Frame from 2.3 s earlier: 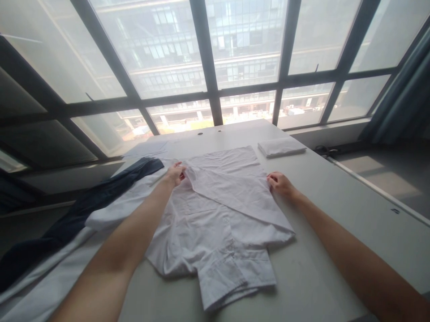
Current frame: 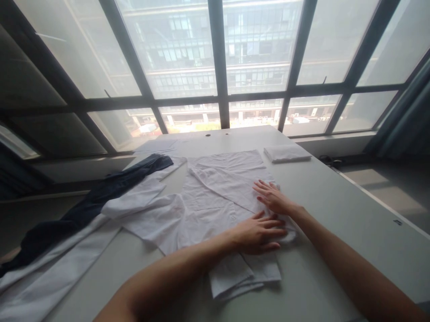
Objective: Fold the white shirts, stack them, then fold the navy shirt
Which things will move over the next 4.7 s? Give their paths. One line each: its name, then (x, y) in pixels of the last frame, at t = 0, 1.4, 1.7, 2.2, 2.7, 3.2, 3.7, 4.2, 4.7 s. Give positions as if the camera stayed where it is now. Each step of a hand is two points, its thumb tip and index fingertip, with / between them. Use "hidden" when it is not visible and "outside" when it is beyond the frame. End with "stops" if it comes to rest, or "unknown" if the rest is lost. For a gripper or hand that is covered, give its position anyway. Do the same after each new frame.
left hand: (281, 248)/(291, 234) (282, 261)/(296, 244) (244, 187)/(248, 178) (203, 177)/(204, 175) (204, 176)/(200, 170) (203, 178)/(198, 170) (218, 184)/(215, 176) stops
right hand: (259, 197)/(251, 189) (274, 183)/(273, 185) (277, 185)/(270, 184) (274, 186)/(271, 185) (273, 186)/(271, 185) (274, 185)/(271, 186) (277, 183)/(270, 178) (258, 198)/(254, 186) (256, 195)/(250, 183)

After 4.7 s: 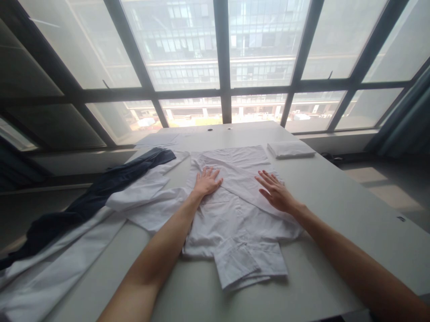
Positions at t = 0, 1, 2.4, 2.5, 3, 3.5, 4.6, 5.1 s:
left hand: (222, 179)/(219, 170) (222, 179)/(218, 170) (301, 278)/(308, 245) (301, 279)/(306, 244) (302, 272)/(307, 245) (306, 258)/(303, 242) (296, 249)/(294, 224) (296, 246)/(297, 226)
right hand: (260, 190)/(254, 177) (255, 204)/(248, 192) (268, 190)/(263, 181) (268, 190)/(263, 181) (268, 186)/(263, 179) (263, 187)/(260, 181) (271, 186)/(269, 177) (267, 189)/(263, 180)

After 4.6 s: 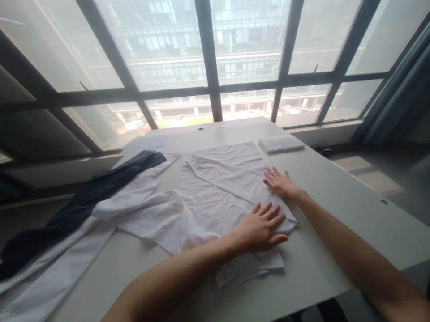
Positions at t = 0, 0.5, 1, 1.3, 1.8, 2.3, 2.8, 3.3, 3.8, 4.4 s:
white long-sleeved collared shirt: (230, 200) (229, 201) (233, 203) (235, 203) (232, 204) (233, 204) (232, 203) (224, 211) (224, 209) (218, 211)
left hand: (289, 241)/(287, 217) (289, 238)/(290, 219) (247, 193)/(247, 181) (248, 196)/(247, 184) (222, 184)/(223, 178) (141, 199)/(139, 193) (116, 207)/(111, 205) (127, 194)/(132, 186) (191, 236)/(207, 219) (147, 198)/(154, 193)
right hand: (264, 181)/(262, 173) (260, 184)/(256, 176) (260, 186)/(256, 176) (260, 186)/(256, 176) (261, 186)/(256, 177) (258, 186)/(252, 180) (255, 188)/(249, 184) (203, 191)/(202, 193) (187, 204)/(196, 205) (220, 133)/(225, 127)

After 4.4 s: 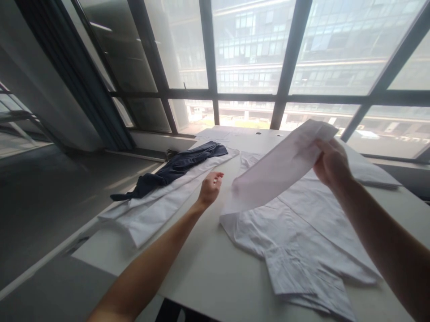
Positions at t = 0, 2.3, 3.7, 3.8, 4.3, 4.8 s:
left hand: (219, 178)/(224, 176) (235, 194)/(240, 186) (258, 221)/(263, 205) (255, 209)/(257, 195) (249, 206)/(250, 193) (250, 206)/(250, 193)
right hand: (312, 141)/(319, 136) (317, 168)/(325, 165) (300, 177)/(300, 172) (302, 178)/(302, 173) (277, 185)/(273, 176) (295, 179)/(293, 172)

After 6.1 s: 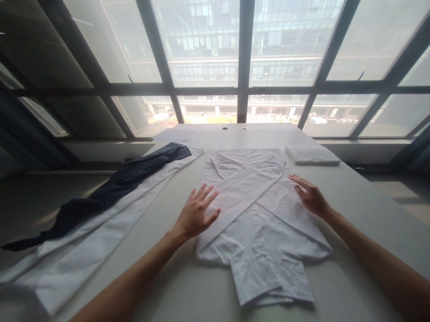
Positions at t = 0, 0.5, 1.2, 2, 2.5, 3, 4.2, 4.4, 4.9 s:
left hand: (219, 211)/(220, 194) (231, 233)/(236, 212) (231, 228)/(233, 208) (221, 215)/(223, 199) (221, 216)/(223, 200) (213, 207)/(218, 196) (214, 208)/(216, 195) (215, 211)/(218, 199) (241, 292)/(255, 262)
right hand: (295, 187)/(286, 179) (275, 208)/(267, 195) (289, 194)/(288, 184) (282, 199)/(279, 187) (282, 201)/(279, 189) (282, 201)/(280, 189) (282, 201)/(280, 190) (282, 200)/(280, 189) (290, 236)/(283, 233)

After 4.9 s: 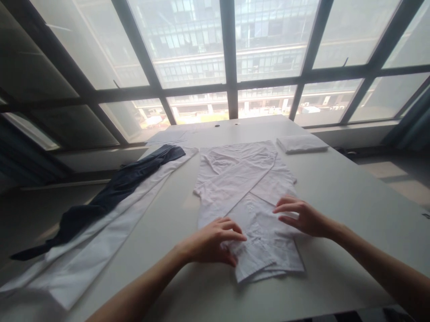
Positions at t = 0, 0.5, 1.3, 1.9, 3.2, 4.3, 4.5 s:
left hand: (237, 271)/(249, 244) (239, 256)/(244, 251) (230, 222)/(231, 215) (244, 238)/(254, 217) (235, 228)/(239, 211) (249, 263)/(253, 225) (250, 265)/(253, 225)
right hand: (280, 218)/(273, 217) (303, 249)/(279, 237) (282, 219)/(280, 211) (272, 232)/(260, 221) (272, 246)/(270, 216) (273, 248)/(270, 220) (263, 248)/(256, 232)

